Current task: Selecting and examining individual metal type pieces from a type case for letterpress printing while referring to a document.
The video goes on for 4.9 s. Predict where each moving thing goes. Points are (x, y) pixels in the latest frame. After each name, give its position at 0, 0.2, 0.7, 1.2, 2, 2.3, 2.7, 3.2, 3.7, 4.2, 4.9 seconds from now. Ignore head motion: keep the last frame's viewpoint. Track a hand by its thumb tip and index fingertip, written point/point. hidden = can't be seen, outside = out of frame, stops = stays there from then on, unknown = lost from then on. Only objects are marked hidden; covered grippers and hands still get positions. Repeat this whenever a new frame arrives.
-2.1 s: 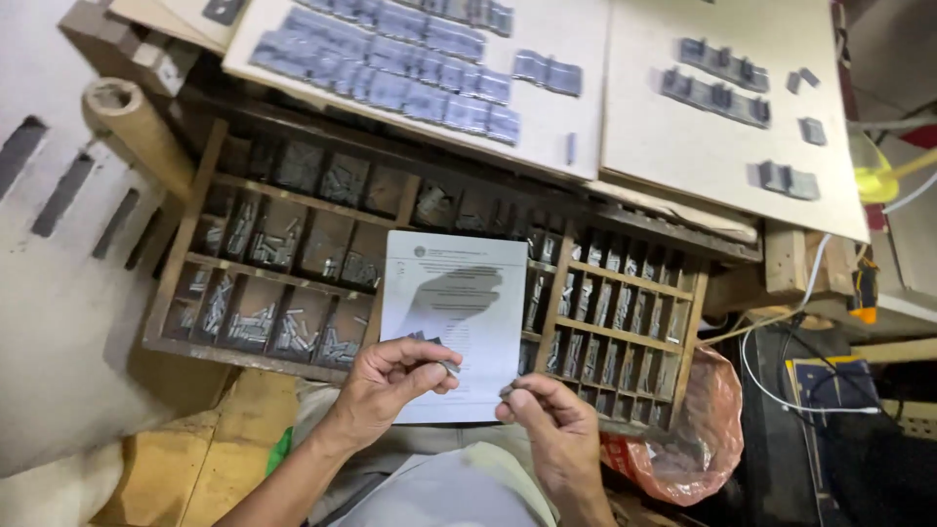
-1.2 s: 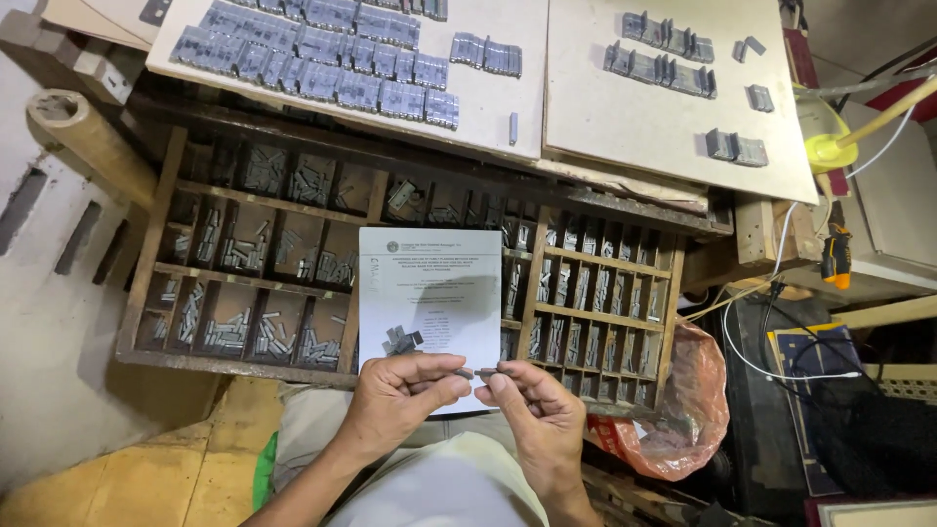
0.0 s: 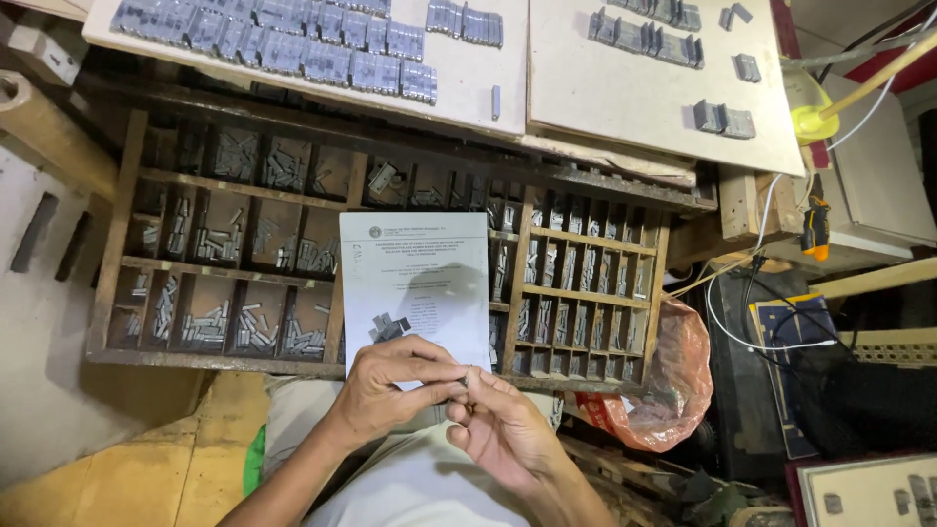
small stack of metal type: (460, 384) (461, 379) (467, 377) (452, 368) (467, 374) (469, 377) (477, 381) (486, 380) (487, 392) hidden hidden
left hand: (460, 391)/(463, 369) (457, 391)/(461, 369) (464, 384)/(468, 365) (454, 373)/(458, 360) (468, 381)/(475, 366) (471, 386)/(475, 369) (477, 387)/(481, 371) (486, 388)/(489, 368) (488, 408)/(501, 375) (458, 400)/(487, 381) (455, 379)/(485, 355)
right hand: (467, 376)/(458, 378) (466, 373)/(459, 379) (470, 368)/(462, 373) (492, 370)/(472, 368) (498, 379)/(489, 375) (503, 374)/(497, 379) (482, 375)/(472, 374) (495, 374)/(483, 384) (495, 398)/(489, 368) (560, 285)/(560, 284) (496, 369)/(475, 354)

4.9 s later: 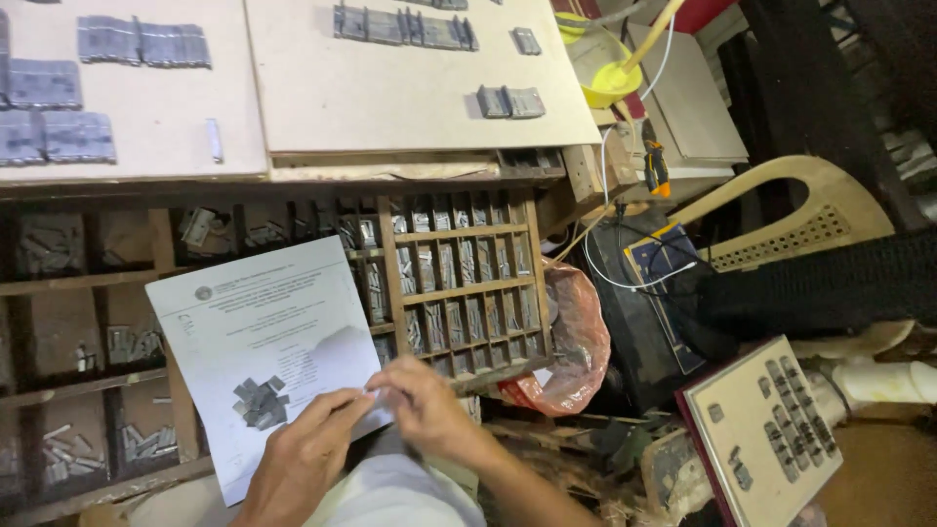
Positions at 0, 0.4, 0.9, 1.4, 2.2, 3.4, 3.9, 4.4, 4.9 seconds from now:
slim silver type piece: hidden hidden hidden hidden (435, 391) hidden hidden (440, 365) (421, 403)
left hand: (348, 428)/(373, 394) (369, 449)/(388, 409) (370, 434)/(385, 416) (366, 437)/(359, 395) (369, 441)/(373, 424) (376, 439)/(385, 428) (393, 448)/(400, 421) (386, 439)/(389, 419) (378, 434)/(366, 402)
right hand: (392, 402)/(364, 394) (403, 417)/(389, 391) (501, 320)/(505, 321) (509, 321)/(508, 312) (450, 399)/(443, 383) (484, 331)/(478, 311) (480, 319)/(481, 315) (449, 370)/(445, 363) (437, 401)/(430, 398)

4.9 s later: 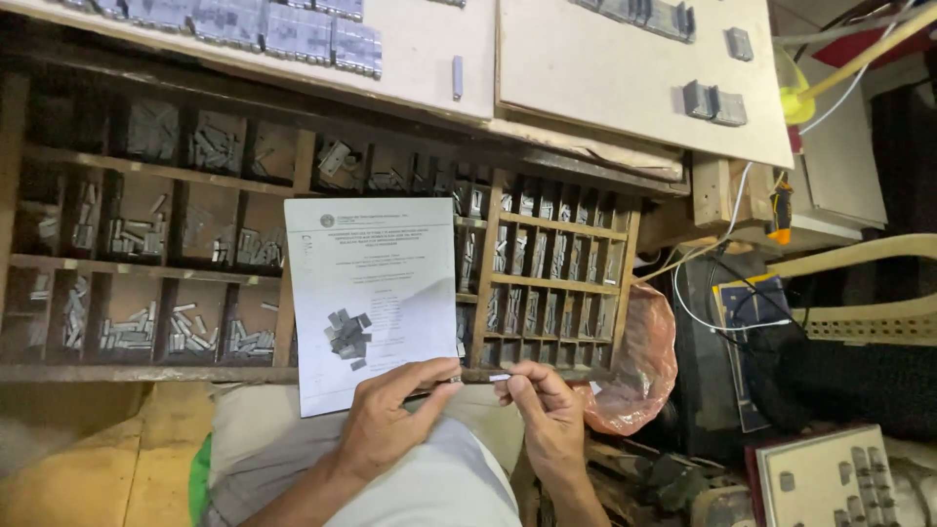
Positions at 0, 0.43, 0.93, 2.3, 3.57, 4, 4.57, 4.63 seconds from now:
small stack of metal type: (452, 381) (465, 389) (466, 388) hidden outside outside outside outside
slim silver type piece: (499, 378) (482, 388) (475, 392) hidden hidden hidden hidden hidden
right hand: (516, 380)/(507, 375) (501, 388)/(490, 389) (490, 396)/(469, 387) unknown

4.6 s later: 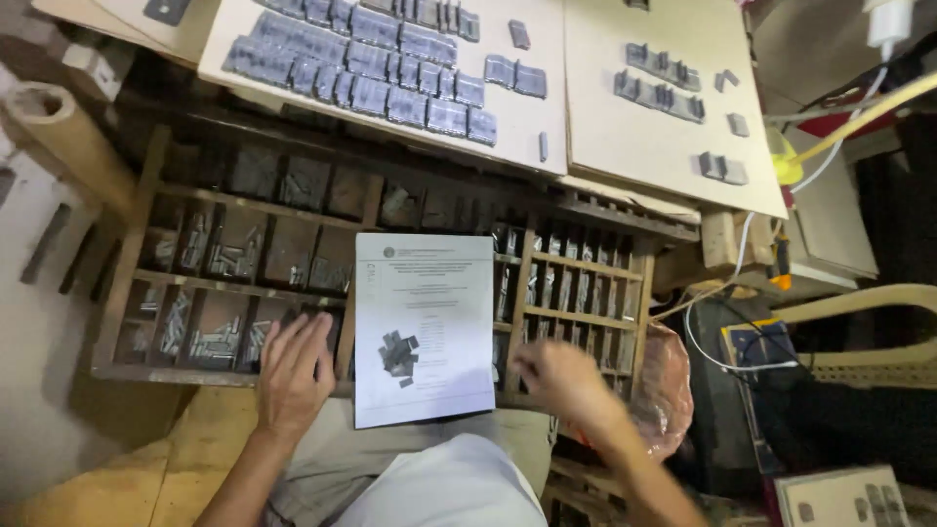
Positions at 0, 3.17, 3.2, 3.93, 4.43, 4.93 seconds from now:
small stack of metal type: (518, 34) (500, 21) (499, 20) (494, 30) stops
right hand: (519, 370)/(512, 372) (508, 18)/(497, 20) (506, 18)/(496, 19) outside (623, 200)/(602, 189) (504, 375)/(501, 355)

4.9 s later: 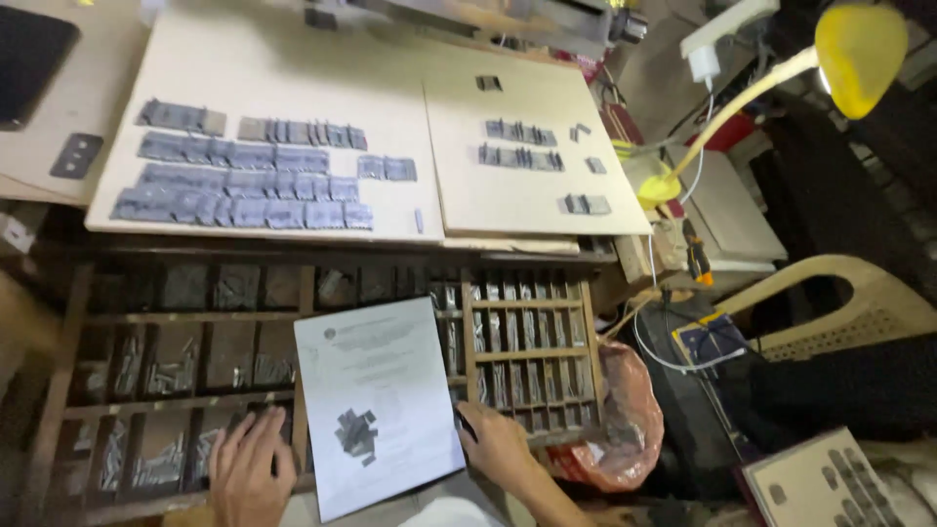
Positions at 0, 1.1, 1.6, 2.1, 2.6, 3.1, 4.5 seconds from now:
left hand: (275, 436)/(281, 411) (282, 415)/(285, 394) unknown
right hand: (464, 429)/(458, 409) (390, 405)/(377, 409) (376, 129)/(380, 127) (373, 117)/(374, 132) (499, 288)/(500, 311) (471, 457)/(471, 458) (509, 425)/(500, 418)

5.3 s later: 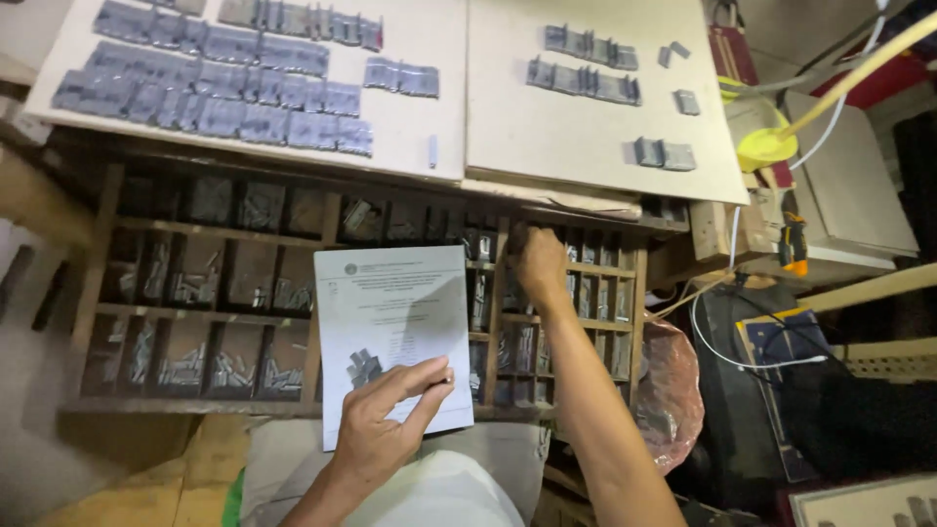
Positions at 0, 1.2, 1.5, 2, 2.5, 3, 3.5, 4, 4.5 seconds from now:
small bunch of gray type: (447, 378) (466, 392) (489, 395) (505, 417) (480, 405) (455, 392) (450, 392) (471, 398) (520, 385)
small metal type piece: hidden (525, 370) (531, 391) (511, 421) hidden hidden hidden hidden hidden
slim silver type piece: hidden hidden hidden hidden hidden hidden hidden (601, 296) (560, 374)
left hand: (447, 394)/(444, 361) (460, 404)/(468, 388) (483, 409)/(493, 387) (501, 427)/(507, 404) (459, 451)/(480, 405) (456, 405)/(456, 379) (453, 403)/(451, 374) (465, 412)/(474, 392) (519, 398)/(523, 371)
right hand: (517, 256)/(516, 244) (531, 378)/(529, 361) (533, 401)/(534, 381) (517, 423)/(502, 419) (627, 299)/(616, 280) (644, 265)/(647, 263) (629, 275)/(641, 266) (611, 292)/(611, 291) (572, 380)/(568, 367)

